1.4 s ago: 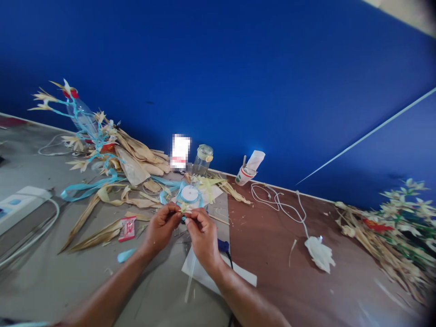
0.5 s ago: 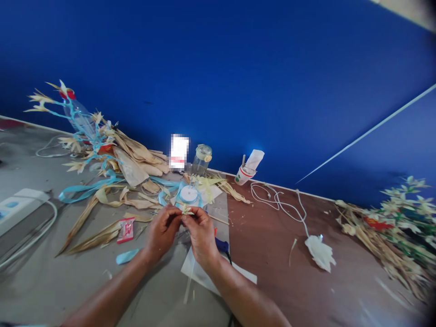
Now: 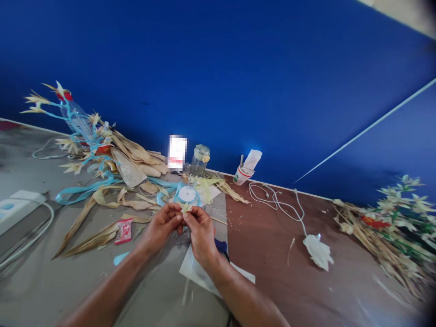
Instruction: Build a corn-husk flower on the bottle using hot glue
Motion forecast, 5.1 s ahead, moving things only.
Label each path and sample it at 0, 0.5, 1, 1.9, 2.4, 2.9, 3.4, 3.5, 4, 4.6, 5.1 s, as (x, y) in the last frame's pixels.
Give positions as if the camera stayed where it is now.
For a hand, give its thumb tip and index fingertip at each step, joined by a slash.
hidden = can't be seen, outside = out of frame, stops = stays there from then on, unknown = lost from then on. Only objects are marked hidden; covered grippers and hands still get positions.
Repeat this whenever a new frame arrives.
left hand: (183, 216)/(181, 213) (186, 216)/(184, 222) (181, 215)/(179, 222) (181, 216)/(183, 215) (185, 217)/(184, 213) (184, 218)/(182, 216) (184, 217)/(181, 219) (183, 215)/(180, 219) (182, 220)/(181, 224) (184, 217)/(181, 219) (183, 213)/(179, 218)
right hand: (183, 214)/(187, 214) (183, 215)/(187, 216) (183, 215)/(181, 214) (183, 216)/(189, 219) (183, 216)/(185, 219) (194, 210)/(188, 204) (195, 209)/(195, 207) (194, 209)/(194, 207) (183, 219)/(186, 218) (184, 214)/(187, 217) (184, 214)/(186, 212)

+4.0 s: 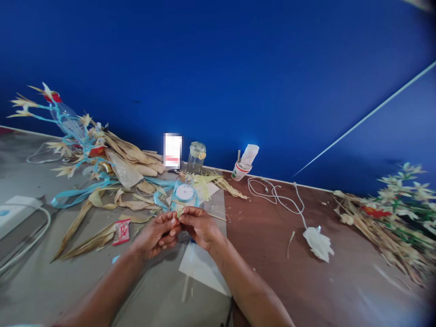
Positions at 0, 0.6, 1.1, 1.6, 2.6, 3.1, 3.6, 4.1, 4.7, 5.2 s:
small pale corn-husk flower: (178, 211) (180, 209) (179, 206) (181, 207) (181, 209) (179, 212) (179, 215) (178, 223) (181, 222) (182, 220)
left hand: (178, 218)/(177, 223) (180, 216)/(177, 218) (179, 211)/(175, 216) (180, 216)/(180, 220) (178, 215)/(179, 216) (171, 213)/(176, 210) (167, 214)/(171, 209) (172, 218)/(175, 217) (173, 219)/(176, 221) (169, 214)/(173, 212)
right hand: (179, 218)/(182, 217) (180, 213)/(183, 216) (180, 213)/(181, 210) (181, 213)/(185, 213) (180, 214)/(183, 215) (175, 221)/(178, 220) (176, 225)/(176, 223) (176, 235)/(172, 234) (177, 233)/(175, 233) (178, 231)/(176, 229)

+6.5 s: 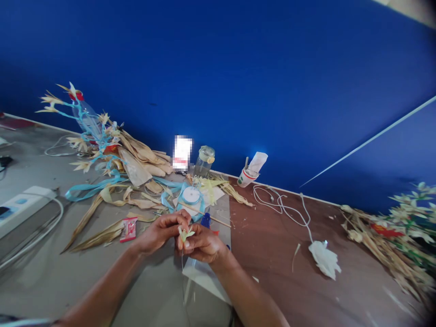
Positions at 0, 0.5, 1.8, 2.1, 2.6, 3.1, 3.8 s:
small pale corn-husk flower: (185, 233) (188, 215) (187, 214) (186, 214) (186, 215) (184, 213) (177, 205)
left hand: (183, 227)/(185, 233) (183, 219)/(187, 213) (187, 219)/(190, 220) (186, 217)/(188, 219) (188, 219)/(186, 223) (186, 216)/(183, 221) (180, 213)/(177, 213)
right hand: (186, 244)/(179, 246) (183, 225)/(188, 225) (194, 215)/(187, 213) (194, 217)/(187, 217) (193, 217)/(187, 212) (190, 221)/(183, 219) (200, 211)/(196, 210)

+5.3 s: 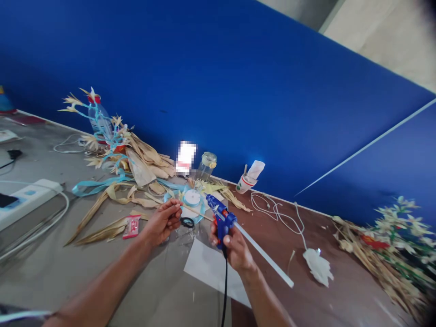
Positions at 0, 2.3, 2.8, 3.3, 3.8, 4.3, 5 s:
blue hot glue gun: (222, 218) hidden (209, 219) (211, 218) (203, 223) (198, 226) (196, 227)
left hand: (181, 205)/(181, 205) (185, 206)/(183, 208) (184, 207)/(184, 209) (185, 205)/(182, 207) (183, 210)/(184, 211) (178, 208)/(180, 211) (178, 211)/(181, 214)

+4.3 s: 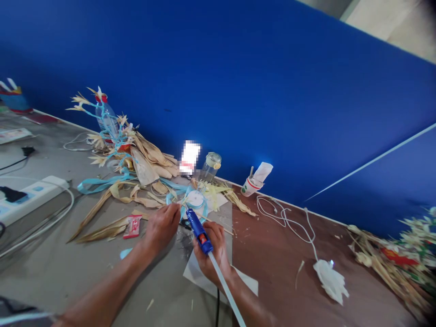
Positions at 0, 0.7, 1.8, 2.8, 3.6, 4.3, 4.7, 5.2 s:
blue hot glue gun: (198, 231) (196, 231) (216, 224) (205, 226) (198, 228) (195, 231) stops
right hand: (198, 239)/(197, 235) (197, 241)/(196, 238) (208, 232)/(208, 228) (199, 236)/(201, 233) (195, 237)/(195, 234) (194, 240)/(193, 239) stops

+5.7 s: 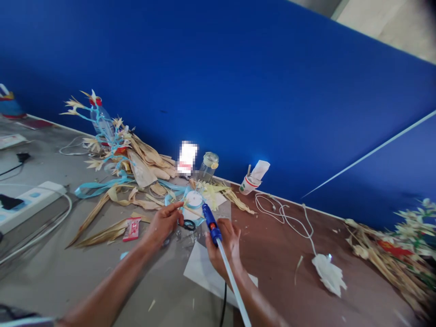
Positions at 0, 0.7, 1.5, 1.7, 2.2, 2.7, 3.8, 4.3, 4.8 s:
small pale corn-husk flower: (184, 202) (172, 201) (191, 214) (193, 214) (190, 214) (192, 210) (188, 211) (166, 189) (157, 184)
blue hot glue gun: (212, 223) (202, 232) (198, 244) stops
left hand: (185, 209)/(185, 203) (180, 206)/(174, 204) (197, 220)/(188, 217) (197, 220)/(190, 219) (191, 216)/(187, 217) (192, 216)/(189, 219) (186, 214)/(186, 223) (167, 198)/(168, 196) (158, 197)/(156, 194)
right hand: (210, 232)/(210, 230) (207, 242)/(209, 236) (195, 219)/(195, 217) (194, 219)/(195, 218) (196, 231)/(195, 214) (190, 214)/(191, 218) (188, 221)/(192, 210) (211, 208)/(210, 212) (153, 246)/(153, 237)

